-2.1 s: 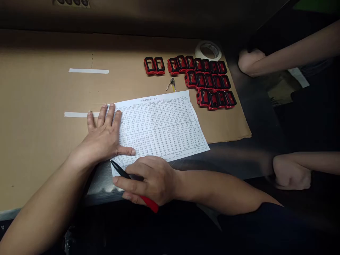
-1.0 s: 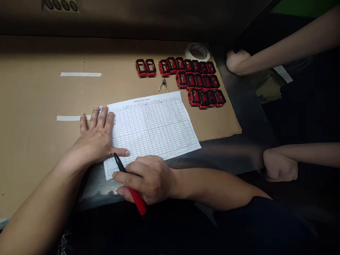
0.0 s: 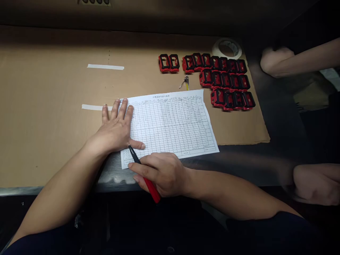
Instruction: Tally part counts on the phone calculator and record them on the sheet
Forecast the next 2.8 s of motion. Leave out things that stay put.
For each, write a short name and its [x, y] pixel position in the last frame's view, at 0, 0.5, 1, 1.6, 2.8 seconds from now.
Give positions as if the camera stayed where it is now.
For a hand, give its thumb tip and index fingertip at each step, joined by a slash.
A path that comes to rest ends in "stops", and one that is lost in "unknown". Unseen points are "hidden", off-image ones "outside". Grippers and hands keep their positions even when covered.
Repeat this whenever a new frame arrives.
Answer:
red and black pen: [144, 174] [154, 174] [170, 131] [165, 135] [174, 132]
left hand: [142, 145]/[130, 105] [145, 144]/[130, 105] [149, 147]/[134, 108] stops
right hand: [136, 175]/[131, 166] [137, 172]/[137, 165] [152, 127]/[155, 127] [148, 129]/[151, 132] [157, 124]/[156, 122]

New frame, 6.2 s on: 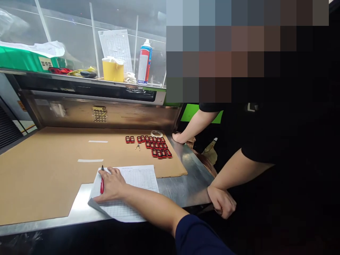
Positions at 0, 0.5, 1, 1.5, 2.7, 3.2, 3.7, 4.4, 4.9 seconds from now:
red and black pen: [102, 181] [107, 171] [112, 162] [112, 155] hidden [126, 152] [135, 151] [117, 178] [118, 168]
white printed tally sheet: [127, 190] [130, 186] [134, 181] [132, 181] [130, 177] stops
black smartphone: hidden hidden [93, 162] [97, 175] [116, 157] stops

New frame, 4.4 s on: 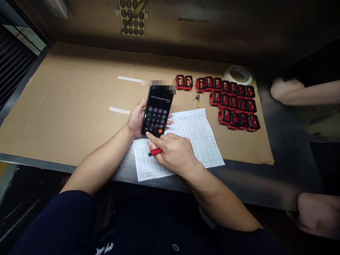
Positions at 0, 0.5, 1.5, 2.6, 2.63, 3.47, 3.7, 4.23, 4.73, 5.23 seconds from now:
red and black pen: [161, 150] [163, 135] [161, 146] [166, 142] [165, 141] [151, 143] [150, 139] [161, 137] [190, 141] [207, 138]
white printed tally sheet: [177, 144] [177, 144] [173, 139] [175, 135] [175, 135] [179, 128] stops
black smartphone: [157, 112] [160, 113] [139, 100] [136, 98] [137, 98] [145, 103] [147, 106] [144, 103] [141, 102] [139, 102]
left hand: [145, 99]/[169, 109] [147, 100]/[171, 106] [122, 87]/[150, 98] [122, 86]/[148, 93] [123, 86]/[149, 93] [128, 87]/[156, 98] [134, 88]/[157, 102] [128, 88]/[154, 98] [125, 84]/[150, 92] [125, 84]/[150, 94]
right hand: [150, 142]/[146, 132] [153, 130]/[154, 111] [147, 156]/[154, 128] [160, 129]/[156, 122] [158, 129]/[154, 121] [142, 134]/[138, 119] [143, 133]/[140, 115] [154, 124]/[151, 115] [195, 144]/[178, 120] [194, 123]/[186, 102]

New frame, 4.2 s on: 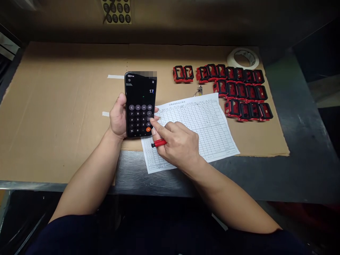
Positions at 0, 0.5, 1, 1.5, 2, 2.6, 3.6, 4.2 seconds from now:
red and black pen: [164, 142] [207, 155] [225, 144] [152, 147] [152, 152] [169, 148] [156, 170] [162, 159]
white printed tally sheet: [188, 132] [188, 132] [188, 132] [189, 131] [191, 131] [194, 132] [183, 143] [183, 143]
black smartphone: [140, 105] [136, 103] [135, 103] [141, 107] [140, 106] [137, 106] [138, 106] [132, 108]
left hand: [120, 89]/[151, 97] [115, 85]/[145, 91] [115, 85]/[146, 93] [121, 90]/[152, 101] [120, 88]/[152, 100] [118, 86]/[149, 99] [122, 86]/[150, 98] [120, 88]/[146, 101]
right hand: [154, 128]/[150, 118] [214, 159]/[185, 127] [205, 127]/[192, 100] [140, 139]/[135, 125] [140, 142]/[135, 132] [160, 141]/[161, 128] [156, 162]/[156, 158] [156, 151]/[156, 147]

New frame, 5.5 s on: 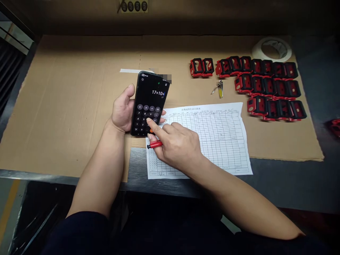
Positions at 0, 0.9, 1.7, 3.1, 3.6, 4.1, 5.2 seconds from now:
red and black pen: [161, 142] [169, 144] [169, 158] [166, 160] [171, 158] [172, 163] [178, 165]
black smartphone: [149, 105] [149, 104] [142, 110] [144, 136] stops
left hand: [130, 81]/[162, 99] [127, 80]/[162, 99] [134, 89]/[150, 98] [136, 107]/[145, 110] [129, 98]/[134, 99] [130, 86]/[126, 93] [136, 105]/[140, 105]
right hand: [152, 133]/[148, 120] [159, 132]/[156, 122] [164, 150]/[164, 139] [161, 157]/[150, 137] [165, 153]/[157, 139] [166, 156]/[156, 146] [172, 161]/[174, 145]

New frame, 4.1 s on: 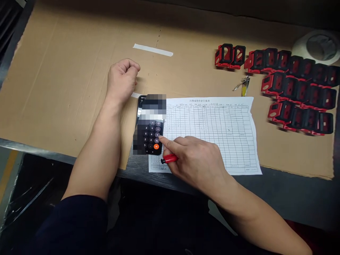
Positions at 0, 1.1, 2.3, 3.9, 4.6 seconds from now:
red and black pen: [176, 157] [180, 160] [157, 158] [185, 199] [220, 170]
left hand: [143, 64]/[137, 73] [146, 88]/[151, 90] [140, 74]/[142, 74] [150, 67]/[141, 72] [137, 71]/[140, 63]
right hand: [171, 148]/[160, 137] [175, 155]/[180, 139] [157, 154]/[141, 139] [163, 171]/[149, 159] [181, 193]/[168, 201]

